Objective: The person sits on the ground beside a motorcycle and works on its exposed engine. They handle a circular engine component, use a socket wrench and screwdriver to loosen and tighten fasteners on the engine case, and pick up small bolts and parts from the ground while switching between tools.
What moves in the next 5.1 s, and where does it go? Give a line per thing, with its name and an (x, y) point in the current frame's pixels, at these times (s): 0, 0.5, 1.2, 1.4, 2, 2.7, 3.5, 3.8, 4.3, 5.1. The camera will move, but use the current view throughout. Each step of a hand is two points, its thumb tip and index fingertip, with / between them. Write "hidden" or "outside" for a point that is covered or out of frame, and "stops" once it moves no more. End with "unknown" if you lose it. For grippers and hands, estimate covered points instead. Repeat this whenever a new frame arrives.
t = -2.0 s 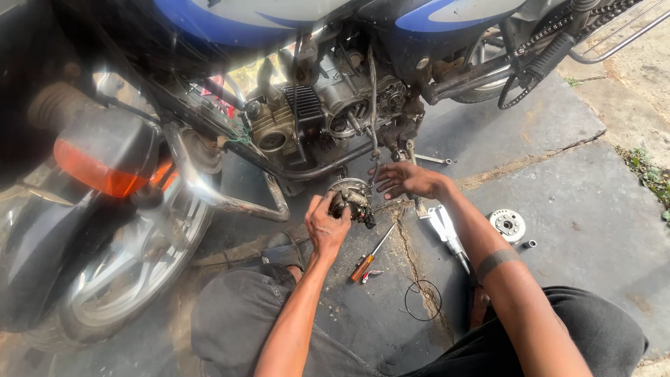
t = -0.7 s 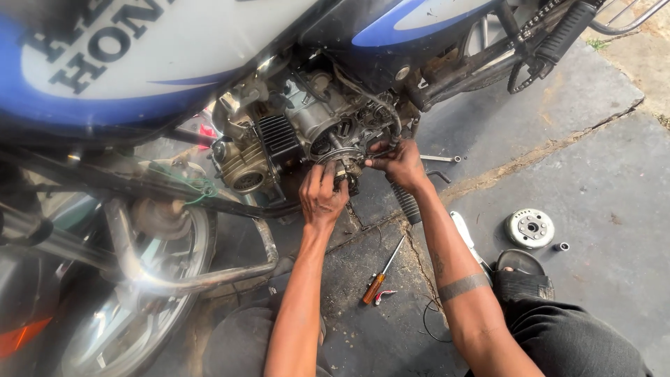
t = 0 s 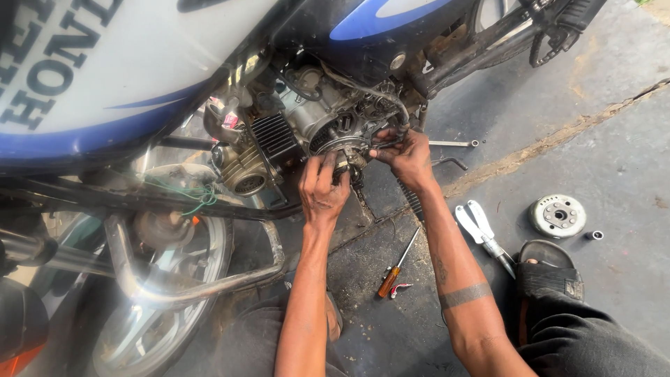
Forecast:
round stator coil plate: (345, 157) (344, 155) (344, 159) (341, 157) (335, 153) (330, 144) (329, 144) (329, 140) (333, 137) (334, 133)
left hand: (341, 170)/(333, 153) (346, 169)/(335, 149) (341, 169)/(322, 158) (341, 168)/(319, 158) (336, 166)/(315, 157) (331, 160)/(309, 152) (331, 155)/(311, 152) (331, 152)/(312, 150) (329, 149)/(313, 150) (310, 136)/(291, 118)
right hand: (372, 153)/(378, 137) (371, 153)/(378, 136) (362, 150)/(370, 126) (368, 184)/(376, 153) (364, 165)/(368, 145) (361, 152)/(369, 142) (358, 145)/(362, 132) (351, 138)/(362, 140) (356, 136)/(364, 140) (354, 143)/(368, 120)

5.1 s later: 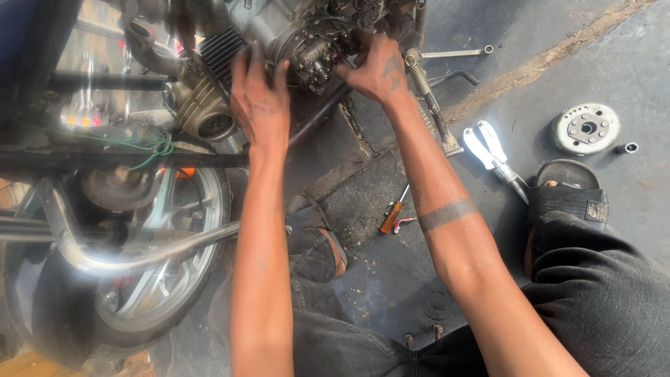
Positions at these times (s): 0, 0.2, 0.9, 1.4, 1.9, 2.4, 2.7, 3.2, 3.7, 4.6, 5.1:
round stator coil plate: (314, 57) (313, 57) (313, 59) (316, 51) (315, 52) (316, 52) (315, 50) (320, 49) (321, 46) (324, 38) (318, 40)
long metal tool with pale blue handles: (500, 167) (500, 167) (500, 167) (500, 167) (500, 167) (500, 167) (500, 167) (500, 167) (500, 167) (492, 141) (424, 183)
left hand: (282, 62)/(257, 42) (282, 58)/(257, 41) (283, 52)/(261, 38) (281, 63)/(253, 31) (279, 56)/(254, 32) (280, 55)/(258, 31) (280, 54)/(255, 27) (285, 68)/(255, 30) stops
right hand: (341, 68)/(357, 35) (326, 65)/(349, 42) (323, 56)/(344, 44) (336, 52)/(351, 29) (333, 48)/(348, 48) (334, 50)/(355, 45) (333, 45)/(355, 43) (337, 55)/(360, 59) (340, 52)/(358, 49) (483, 159)/(508, 141) (413, 206)/(436, 171)

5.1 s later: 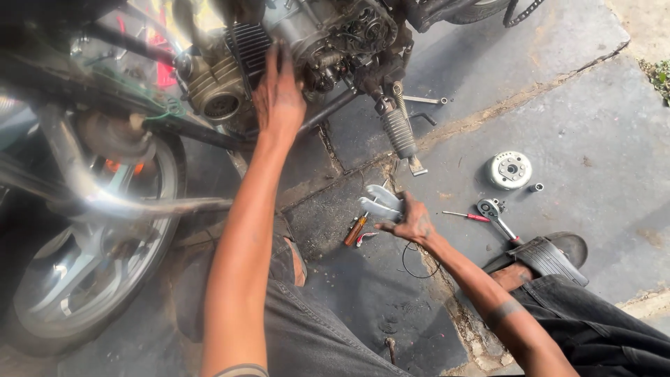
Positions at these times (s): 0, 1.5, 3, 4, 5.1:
long metal tool with pale blue handles: (389, 208) (389, 198) (403, 146) (439, 134) (381, 211)
left hand: (295, 82)/(280, 43) (340, 107)/(353, 118) (394, 94)/(372, 100) (413, 85)/(396, 84) (338, 142)/(352, 152)
right hand: (378, 228)/(398, 200) (495, 246)/(503, 213) (473, 219)/(483, 178) (520, 211)/(501, 171) (422, 245)/(413, 199)

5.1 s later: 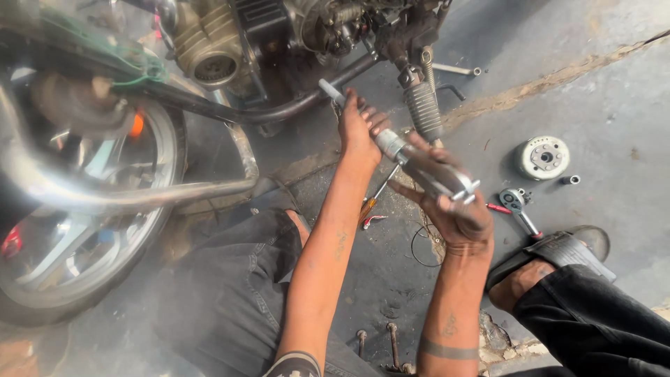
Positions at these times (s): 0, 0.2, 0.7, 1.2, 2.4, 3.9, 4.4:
long metal tool with pale blue handles: (403, 155) (383, 173) (375, 165) (358, 143) (351, 157) (423, 93) (381, 124)
left hand: (349, 88)/(363, 101) (339, 102)/(356, 110) (358, 95)/(353, 102) (360, 110)/(355, 95) (352, 116)/(348, 92) (428, 53)/(406, 33) (394, 75)/(377, 51)
right hand: (442, 201)/(436, 150) (488, 243)/(389, 182) (392, 210)/(382, 195) (369, 196)/(364, 193) (358, 205)/(359, 202) (432, 144)/(452, 112) (389, 183)/(381, 167)

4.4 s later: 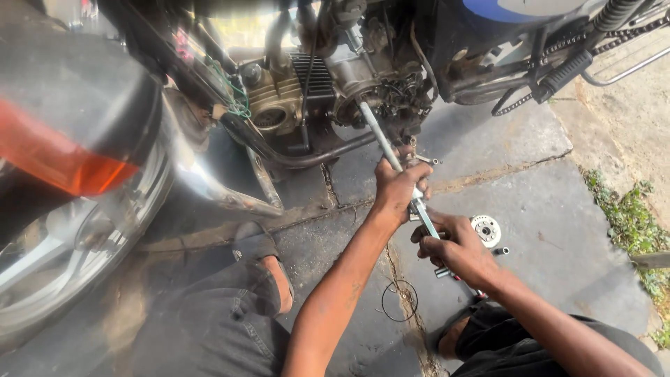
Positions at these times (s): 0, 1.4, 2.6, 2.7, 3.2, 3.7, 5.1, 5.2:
long metal tool with pale blue handles: (416, 199) (439, 191) (452, 197) (448, 198) (436, 262) (444, 259) (434, 267) (434, 267)
orange-handled screwdriver: (339, 262) (339, 262) (339, 262) (339, 262) (339, 262) (339, 262) (344, 241) (334, 239)
left hand: (429, 167)/(412, 148) (444, 161)/(423, 144) (441, 163)/(426, 152) (437, 159)/(425, 152) (418, 226)/(417, 234) (360, 266)/(357, 267) (320, 201)/(319, 199) (312, 186)/(312, 184)
right hand: (426, 243)/(414, 231) (448, 222)/(440, 220) (454, 231)/(447, 219) (449, 221)/(447, 211) (442, 300)/(433, 268) (432, 293)/(446, 277) (342, 243)/(347, 240) (322, 244)/(338, 229)

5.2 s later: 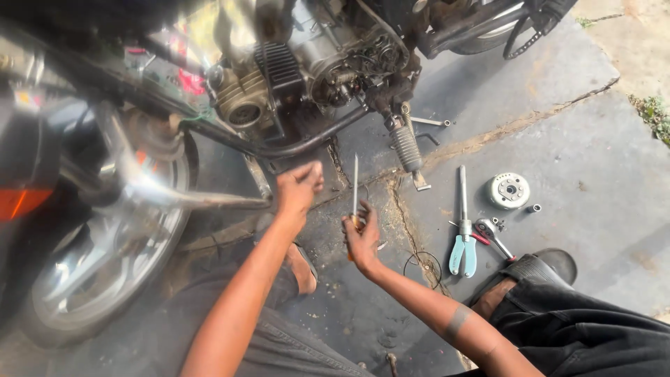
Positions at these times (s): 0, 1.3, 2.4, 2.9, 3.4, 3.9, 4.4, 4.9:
orange-handled screwdriver: (355, 213) (350, 182) (386, 140) (382, 125) (378, 119) (376, 133) stops
small screw: hidden (309, 114) (351, 76) hidden hidden hidden hidden hidden
left hand: (319, 166)/(321, 164) (302, 109)/(311, 105) (351, 78)/(350, 77) (351, 79)/(341, 69) (359, 90)/(363, 82) (364, 92)/(343, 76) stops
right hand: (345, 218)/(361, 202) (349, 196)/(346, 172) (387, 152)/(394, 136) (385, 137)/(394, 123) (381, 126)/(375, 121) (386, 155)/(400, 132) (394, 136)/(383, 148) (377, 152)/(388, 136)

